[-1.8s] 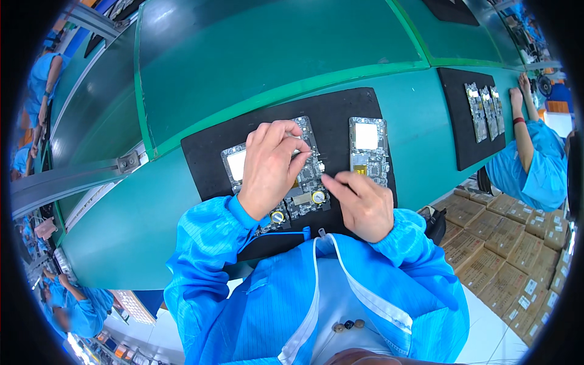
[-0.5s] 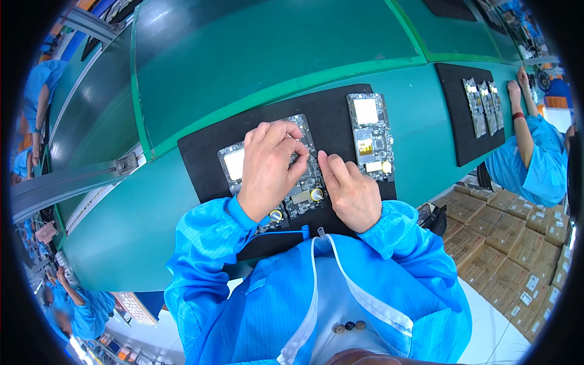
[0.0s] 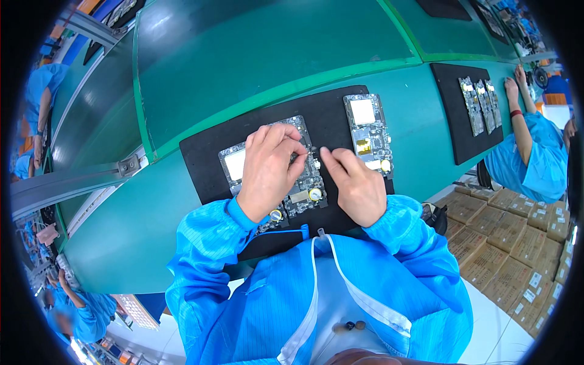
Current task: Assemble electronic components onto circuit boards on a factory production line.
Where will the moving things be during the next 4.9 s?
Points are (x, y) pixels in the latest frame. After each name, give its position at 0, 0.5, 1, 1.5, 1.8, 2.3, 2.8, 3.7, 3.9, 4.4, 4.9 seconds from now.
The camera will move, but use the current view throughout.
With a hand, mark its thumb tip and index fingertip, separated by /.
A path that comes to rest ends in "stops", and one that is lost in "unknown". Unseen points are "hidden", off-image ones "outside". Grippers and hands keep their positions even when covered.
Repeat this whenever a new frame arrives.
black tweezers: hidden hidden hidden (281, 173) (277, 172) (277, 171) (277, 174) hidden hidden hidden (396, 160)
circuit board with silver shield: (369, 137) (369, 137) (369, 137) (369, 137) (369, 137) (369, 137) (369, 137) (369, 137) (369, 137) (368, 137) (345, 153)
circuit board with silver shield: (302, 167) (302, 167) (314, 169) (300, 169) stops
left hand: (301, 158)/(298, 154) (275, 134)/(274, 122) (271, 162)/(270, 148) (260, 179)/(256, 172) (261, 179)/(258, 172) (262, 179)/(258, 172) (261, 179)/(258, 175) (263, 180)/(260, 177) (262, 179)/(260, 177) (244, 171)/(238, 162) (186, 183)/(175, 174)
right hand: (338, 179)/(326, 148) (323, 195)/(313, 169) (344, 211)/(335, 187) (311, 195)/(291, 169) (304, 191)/(284, 168) (305, 191)/(286, 168) (304, 194)/(285, 170) (300, 198)/(285, 171) (299, 203)/(285, 173) (365, 150)/(373, 126) (380, 166)/(392, 148)

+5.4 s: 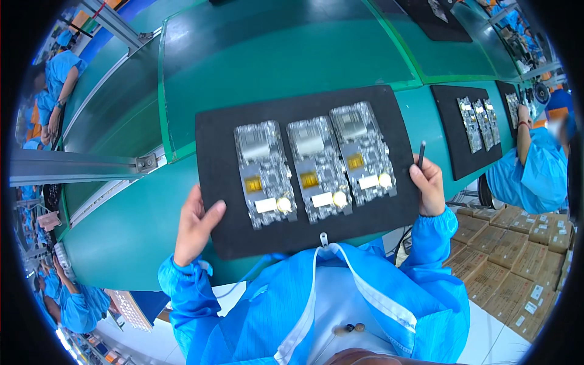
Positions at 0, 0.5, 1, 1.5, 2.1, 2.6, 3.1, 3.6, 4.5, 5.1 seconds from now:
black tweezers: (421, 155) (458, 146) (480, 168) hidden hidden hidden (452, 218) (449, 220) stops
black foam mat: (306, 169) (243, 56) outside stops
circuit board with silver shield: (363, 152) (275, 33) outside stops
circuit board with silver shield: (319, 169) (247, 48) outside stops
circuit board with silver shield: (266, 173) (208, 64) outside stops
black foam mat: (467, 129) (467, 129) (462, 126) (464, 123) (459, 155) (443, 168) (421, 170) stops
circuit board with silver shield: (469, 124) (469, 124) (465, 123) (469, 119) (473, 145) (448, 165) (427, 170) (425, 177) (422, 178) (429, 179)
circuit board with silver shield: (483, 124) (483, 124) (481, 123) (483, 119) (480, 126) (432, 108) (432, 115) (441, 147) (432, 149) (430, 153)
circuit board with silver shield: (492, 121) (492, 121) (492, 121) (494, 116) (481, 114) (449, 93) (461, 104) (461, 104) (467, 113) (458, 136)
left hand: (220, 198)/(221, 178) (174, 87)/(178, 86) (268, 79)/(271, 71) (334, 141)/(338, 135) (340, 138)/(339, 123) (413, 121)/(400, 121) (417, 106)/(409, 84) (423, 134)/(426, 118) (444, 123)/(452, 103) (431, 121)/(440, 107)
right hand: (407, 168)/(397, 154) (447, 155)/(445, 145) (474, 165)/(471, 170) (482, 162)/(478, 162) (486, 201)/(482, 187) (469, 216)/(465, 195) (443, 213)/(444, 201) (439, 213)/(448, 198) (436, 214)/(445, 200) unknown

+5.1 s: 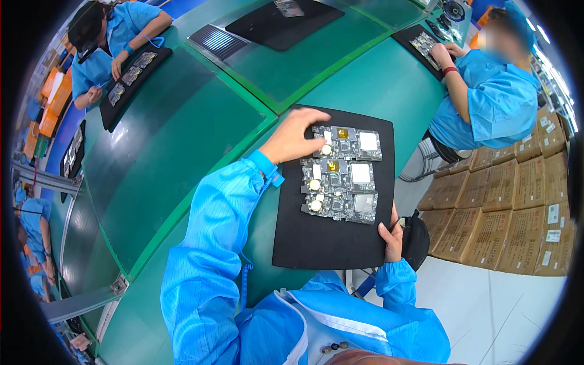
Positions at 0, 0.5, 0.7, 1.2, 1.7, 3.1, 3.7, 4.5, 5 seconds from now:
black tweezers: (397, 222) (398, 220) (398, 221) hidden hidden (248, 223) (242, 217) (260, 229) (260, 227)
black foam mat: (338, 188) (339, 185) (340, 185) (341, 189) (257, 218) (215, 261) stops
circuit board with silver shield: (341, 203) (343, 204) (345, 211) (347, 225) (300, 254) (179, 286) stops
circuit board with silver shield: (339, 170) (339, 174) (340, 174) (343, 179) (257, 230) (200, 276) stops
circuit board with silver shield: (347, 143) (348, 142) (349, 142) (350, 144) (223, 191) (238, 246) stops
left hand: (318, 141)/(323, 118) (335, 223)/(337, 211) (339, 236)/(335, 231) (301, 166)/(292, 156) (214, 250)/(231, 246) (233, 236)/(227, 233) (234, 239)/(230, 237) stops

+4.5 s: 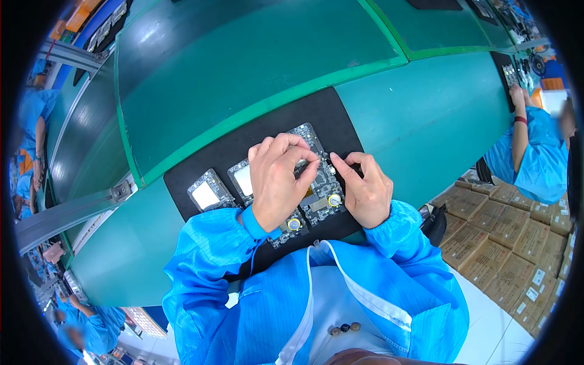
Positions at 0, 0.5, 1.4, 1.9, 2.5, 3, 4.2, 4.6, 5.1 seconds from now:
black tweezers: (348, 163) (349, 161) hidden hidden (292, 181) (291, 185) hidden (244, 198) (246, 192)
circuit board with silver shield: (317, 175) (317, 175) (317, 175) (309, 167) (327, 163) stops
left hand: (313, 165)/(311, 160) (312, 165)/(310, 162) (308, 163)/(308, 158) (268, 191)/(263, 183) (276, 189)/(272, 186) (276, 189)/(272, 187) (223, 193)/(219, 187) (232, 202)/(226, 196) (235, 200)/(230, 196)
right hand: (348, 180)/(333, 155) (349, 179)/(337, 152) (345, 187)/(333, 158) (321, 215)/(293, 199) (319, 202)/(299, 181) (314, 202)/(296, 181) (304, 216)/(279, 196) (272, 218)/(249, 201) (273, 210)/(251, 193)

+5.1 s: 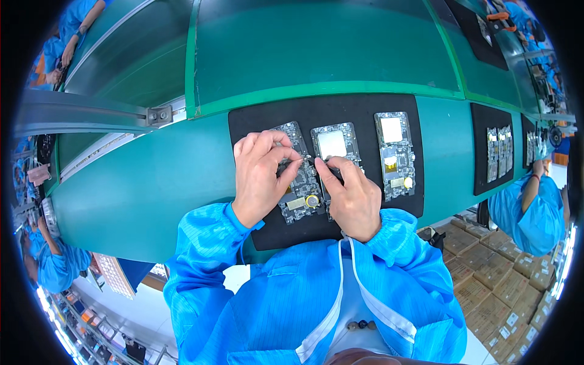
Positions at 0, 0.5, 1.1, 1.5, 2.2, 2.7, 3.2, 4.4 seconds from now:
black tweezers: (312, 159) (312, 161) hidden hidden (420, 176) hidden hidden (441, 115)
black foam mat: (328, 167) (328, 167) (328, 167) (328, 167) (328, 167) (328, 167) (328, 167) (327, 78)
circuit board with silver shield: (295, 173) (295, 173) (295, 173) (295, 173) (295, 173) (289, 172) (288, 176) (274, 68)
circuit board with silver shield: (339, 168) (339, 168) (339, 168) (339, 168) (339, 168) (339, 168) (339, 168) (324, 71)
circuit board with silver shield: (395, 156) (395, 156) (395, 156) (395, 156) (395, 156) (395, 156) (395, 156) (383, 68)
left hand: (294, 164)/(293, 158) (294, 166)/(292, 161) (294, 165)/(294, 161) (293, 164)/(294, 160) (257, 180)/(248, 157) (296, 184)/(305, 160) (247, 179)/(237, 155) (240, 91)/(246, 80)
right hand: (332, 185)/(319, 161) (333, 185)/(319, 160) (328, 192)/(319, 164) (326, 190)/(319, 167) (419, 177)/(426, 163) (415, 177)/(417, 153) (329, 190)/(321, 164) (437, 127)/(429, 114)

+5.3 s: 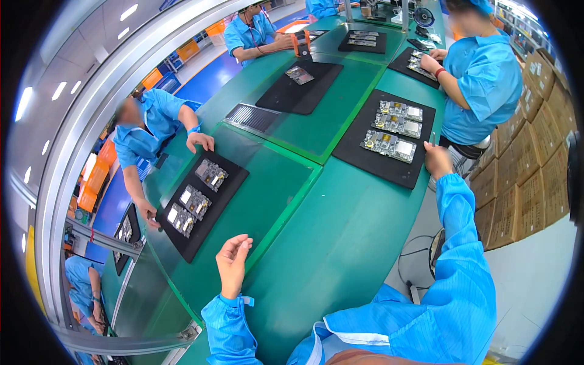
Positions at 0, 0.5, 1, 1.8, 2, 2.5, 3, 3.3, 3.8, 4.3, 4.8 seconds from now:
black tweezers: hidden hidden hidden (300, 220) (303, 222) (330, 237) (316, 251) (296, 267) (303, 266) stops
black foam mat: (387, 136) (394, 141) (335, 236) (281, 305) (289, 309) (281, 303) stops
circuit board with silver shield: (389, 146) (399, 145) (361, 248) (296, 281) stops
circuit board with silver shield: (397, 125) (404, 120) (329, 215) (271, 307) (279, 310) (268, 311) stops
circuit board with silver shield: (400, 110) (403, 106) (301, 193) (252, 330) (264, 333) (250, 328) stops
left hand: (244, 243)/(245, 237) (276, 256)/(275, 246) (255, 266)/(271, 261) (311, 351)/(316, 346) (323, 358)/(335, 350) outside/(319, 364) (293, 278)/(286, 273) stops
right hand: (424, 141)/(427, 145) (435, 148)/(433, 134) (381, 204)/(366, 185) (298, 233)/(289, 225) (302, 232)/(293, 220) (327, 244)/(319, 232) (314, 255)/(306, 243) (310, 266)/(295, 262) (322, 265)/(301, 264) stops

